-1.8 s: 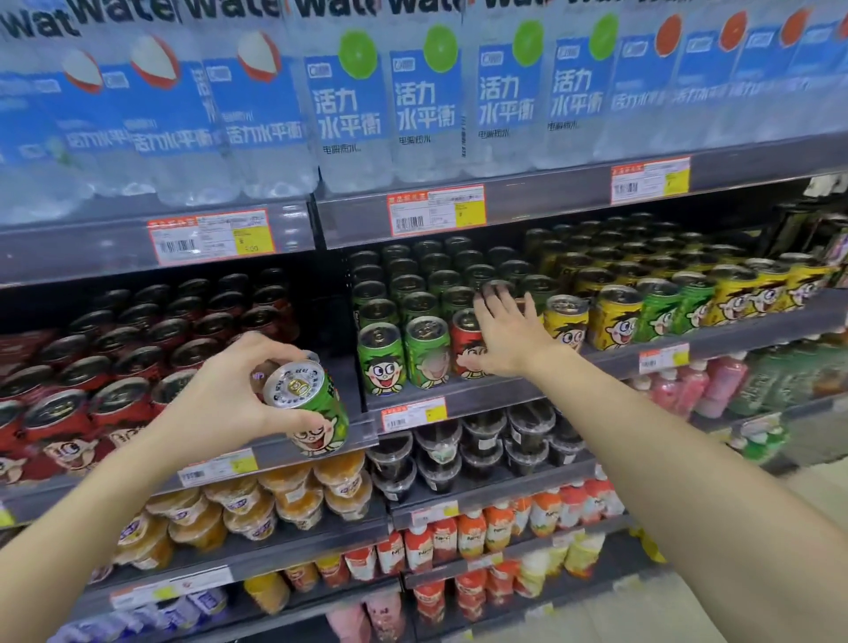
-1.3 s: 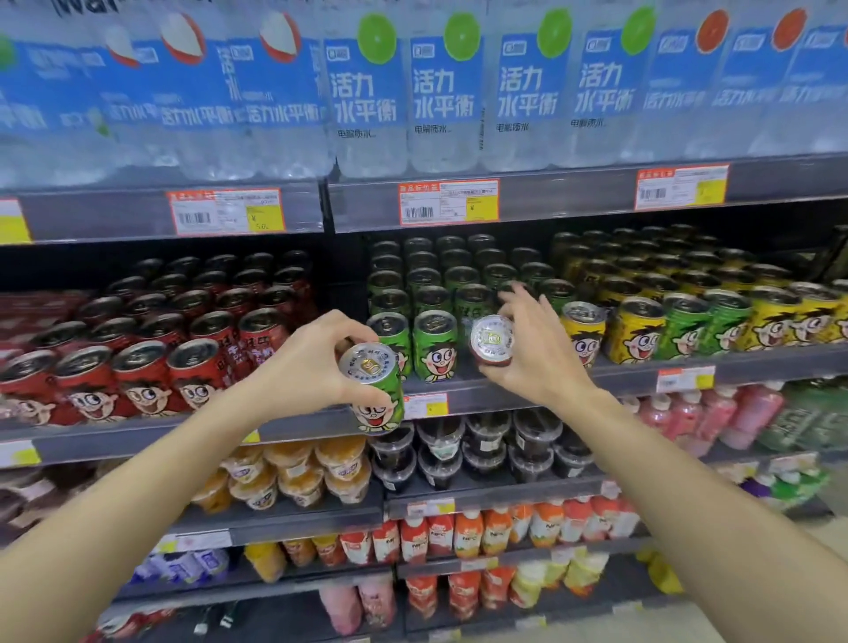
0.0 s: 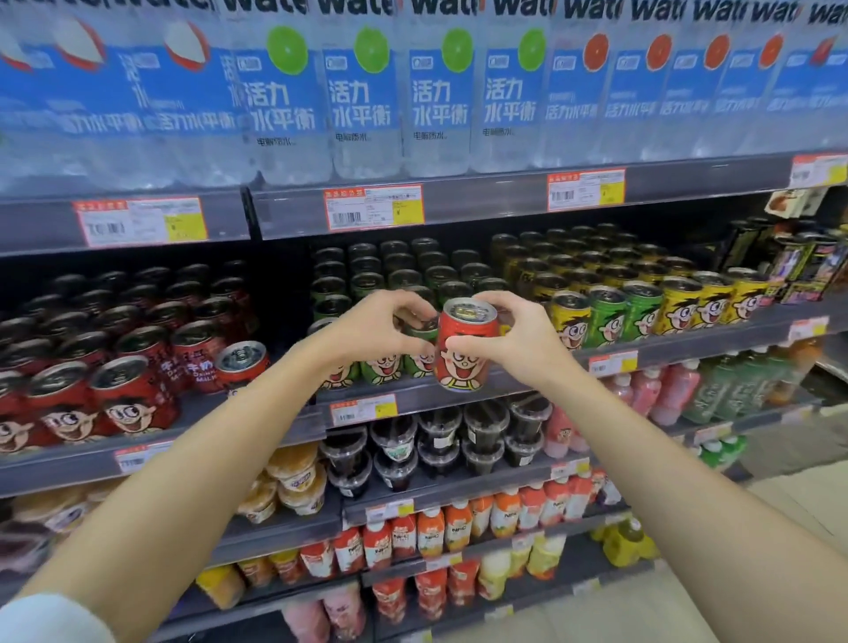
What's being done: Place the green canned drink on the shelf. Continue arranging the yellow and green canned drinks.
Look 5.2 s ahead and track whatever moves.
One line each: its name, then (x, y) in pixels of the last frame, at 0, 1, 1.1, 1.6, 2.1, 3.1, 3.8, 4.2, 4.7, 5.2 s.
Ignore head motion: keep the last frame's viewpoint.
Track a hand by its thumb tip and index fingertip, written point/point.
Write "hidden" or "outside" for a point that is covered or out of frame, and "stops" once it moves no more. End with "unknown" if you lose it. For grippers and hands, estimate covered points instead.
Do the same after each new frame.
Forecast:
red cartoon-face can: (465, 345) (169, 385) (178, 388) (189, 388) stops
yellow cartoon-face can: (570, 321) (570, 321) (570, 321) (570, 321) (570, 321) (493, 339) (494, 340) (515, 318) (598, 318) (599, 316)
green cartoon-face can: (606, 316) (606, 316) (606, 316) (606, 316) (606, 316) (606, 316) (599, 315) (640, 302) (718, 330) (740, 344)
left hand: (433, 351)/(434, 319) (162, 404)/(163, 360) (167, 409)/(171, 367) (178, 410)/(180, 368) (293, 381)/(297, 334) (538, 329)/(507, 304) (537, 347)/(511, 308) (573, 299)/(546, 288) (657, 313)/(610, 299) (644, 301)/(595, 300)
right hand: (449, 342)/(470, 299) (148, 388)/(174, 354) (158, 392)/(185, 355) (162, 395)/(197, 352) (316, 348)/(344, 315) (615, 321)/(629, 284) (602, 322)/(607, 285) (627, 320)/(644, 274) (695, 326)/(708, 289) (712, 343)/(722, 306)

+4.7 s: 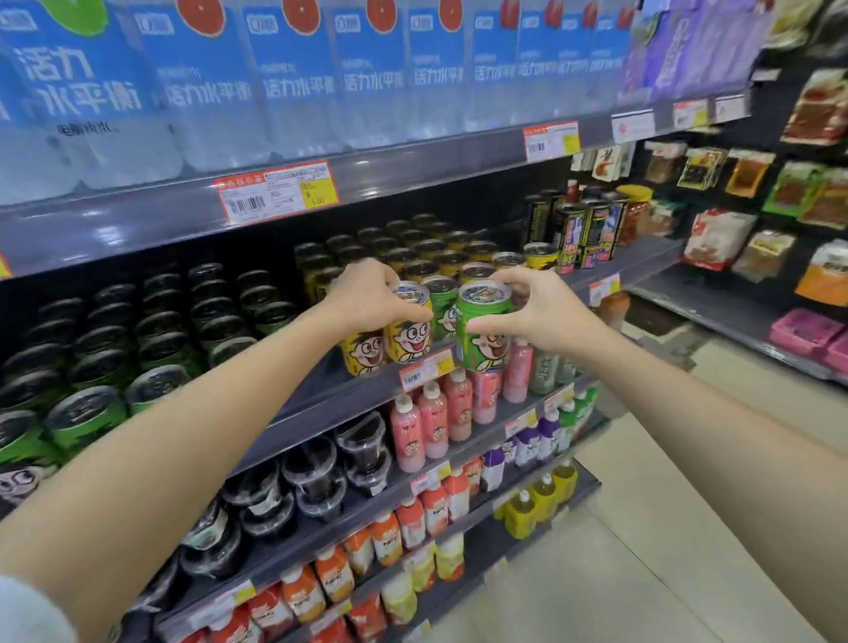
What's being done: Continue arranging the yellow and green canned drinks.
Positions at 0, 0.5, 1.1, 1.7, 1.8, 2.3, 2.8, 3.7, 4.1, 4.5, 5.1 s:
green cartoon-face can: (484, 326) (498, 341) (437, 349) (379, 340) (364, 339) (306, 348) (301, 355) (304, 361) stops
yellow cartoon-face can: (233, 354) (233, 354) (233, 354) (233, 354) (233, 354) (233, 354) (233, 354) (244, 382) (274, 360) (291, 353) (352, 337)
left hand: (436, 314)/(399, 304) (437, 299)/(395, 305) (418, 310)/(388, 278) (336, 339)/(345, 304) (337, 363)/(342, 319) (314, 368)/(298, 329) (310, 369)/(286, 337) (260, 403)/(252, 344) (290, 352)/(275, 317) (309, 342)/(294, 299) (379, 327)/(349, 265)
right hand: (464, 325)/(483, 278) (478, 343)/(496, 295) (417, 352)/(431, 302) (357, 340)/(372, 301) (341, 338)/(357, 304) (291, 339)/(304, 308) (285, 355)/(301, 332) (447, 294)/(447, 265) (446, 313)/(436, 264) (450, 315)/(436, 268) (450, 317)/(464, 270)

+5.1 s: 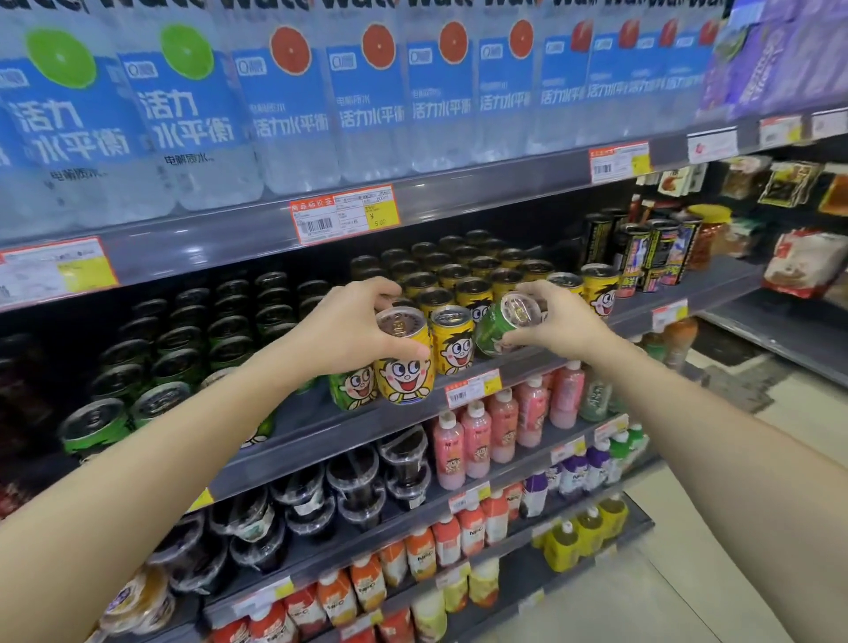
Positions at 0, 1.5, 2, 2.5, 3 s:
yellow cartoon-face can: (403, 354) hidden (497, 319) stops
green cartoon-face can: (507, 323) (569, 269) (373, 341) (292, 383) (290, 388)
left hand: (430, 347)/(404, 284) (542, 326)/(509, 282) (372, 370)/(346, 336) (315, 397)/(289, 365) (298, 394)/(280, 357)
right hand: (500, 339)/(517, 291) (520, 290)/(518, 271) (360, 343)/(355, 325) (284, 388)/(299, 362) (303, 371)/(300, 338)

